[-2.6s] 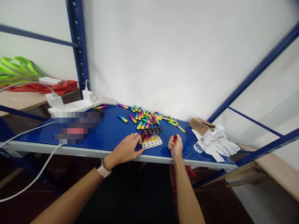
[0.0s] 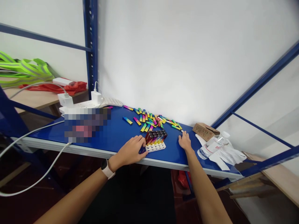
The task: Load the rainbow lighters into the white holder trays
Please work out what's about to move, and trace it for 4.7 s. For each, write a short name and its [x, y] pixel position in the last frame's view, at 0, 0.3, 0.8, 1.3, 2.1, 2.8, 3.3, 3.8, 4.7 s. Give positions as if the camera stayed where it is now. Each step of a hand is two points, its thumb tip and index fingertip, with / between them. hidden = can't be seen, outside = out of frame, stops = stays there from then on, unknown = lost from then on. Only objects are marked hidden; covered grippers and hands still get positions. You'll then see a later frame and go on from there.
rainbow lighter: [182, 131] [181, 135] [178, 140] [176, 147] [174, 147] [156, 142] [154, 142] hidden hidden
rainbow lighter: hidden hidden hidden hidden hidden hidden hidden [163, 127] [175, 142]
right hand: [181, 135]/[183, 131] [181, 136]/[180, 133] [182, 134]/[178, 135] [180, 139]/[173, 143] [176, 141]/[172, 148] [155, 142]/[154, 141] [154, 142]/[153, 140] [163, 124]/[164, 126] [177, 135]/[173, 136]

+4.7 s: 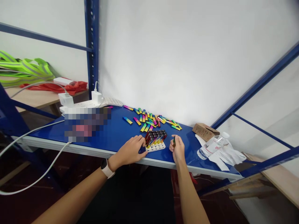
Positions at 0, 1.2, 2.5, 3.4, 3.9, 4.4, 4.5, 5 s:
rainbow lighter: [174, 142] [174, 142] [156, 142] hidden hidden hidden hidden hidden
rainbow lighter: hidden hidden hidden [154, 123] [181, 125] [174, 145] stops
right hand: [177, 135]/[172, 136] [169, 138]/[170, 142] [158, 141]/[155, 139] [148, 123]/[152, 123] [178, 122]/[178, 124] [176, 139]/[171, 147] stops

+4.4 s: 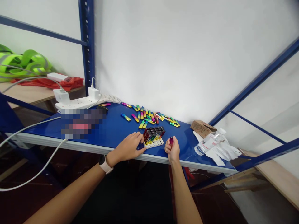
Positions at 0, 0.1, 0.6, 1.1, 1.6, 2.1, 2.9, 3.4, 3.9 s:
rainbow lighter: [171, 142] [171, 143] [172, 143] [167, 143] [160, 137] [157, 138] hidden hidden hidden
rainbow lighter: [145, 125] [145, 125] [145, 125] [145, 125] [145, 125] [145, 125] [145, 124] [160, 108] [172, 140]
right hand: [173, 136]/[169, 144] [173, 137]/[170, 145] [174, 137]/[170, 145] [168, 136]/[166, 140] [160, 136]/[159, 133] [159, 138]/[156, 135] [145, 125]/[147, 123] [158, 110]/[159, 111] [170, 138]/[169, 140]

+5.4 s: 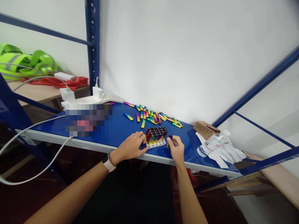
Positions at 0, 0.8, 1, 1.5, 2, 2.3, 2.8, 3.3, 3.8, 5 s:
rainbow lighter: hidden hidden hidden [175, 125] [172, 129] [173, 135] [176, 139] [177, 142] [178, 143] [169, 136]
right hand: [168, 138]/[170, 138] [165, 137]/[168, 133] [165, 138]/[167, 134] [172, 130]/[174, 125] [172, 132]/[170, 129] [170, 135]/[171, 135] [176, 137]/[175, 137] [179, 136]/[173, 142] [179, 138]/[175, 146] [168, 134]/[167, 133]

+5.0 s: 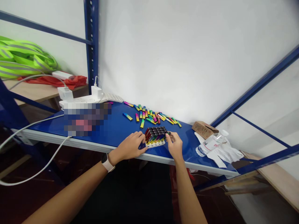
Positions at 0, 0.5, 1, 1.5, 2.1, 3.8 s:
rainbow lighter: hidden hidden [160, 120] [173, 135] [177, 142] [166, 144]
right hand: [168, 134]/[167, 133] [173, 127]/[169, 127] [160, 123]/[162, 122] [172, 135]/[174, 137] [173, 138]/[171, 139] [163, 142]/[164, 143]

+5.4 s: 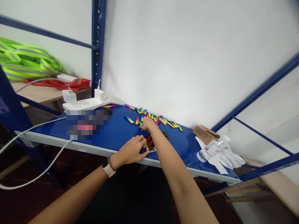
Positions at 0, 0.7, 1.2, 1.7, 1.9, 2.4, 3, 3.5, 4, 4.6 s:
rainbow lighter: [143, 126] [177, 144] [173, 151] [173, 150] [171, 147] [161, 145] [164, 143] hidden hidden hidden
rainbow lighter: hidden hidden hidden hidden hidden hidden hidden [157, 120] [161, 118] [181, 145]
right hand: [136, 123]/[140, 123] [173, 141]/[173, 141] [174, 144]/[170, 154] [176, 144]/[170, 152] [170, 144]/[169, 147] [160, 145]/[159, 141] [164, 140]/[162, 137] [155, 122]/[158, 123] [161, 117]/[163, 118] [186, 138]/[178, 139]

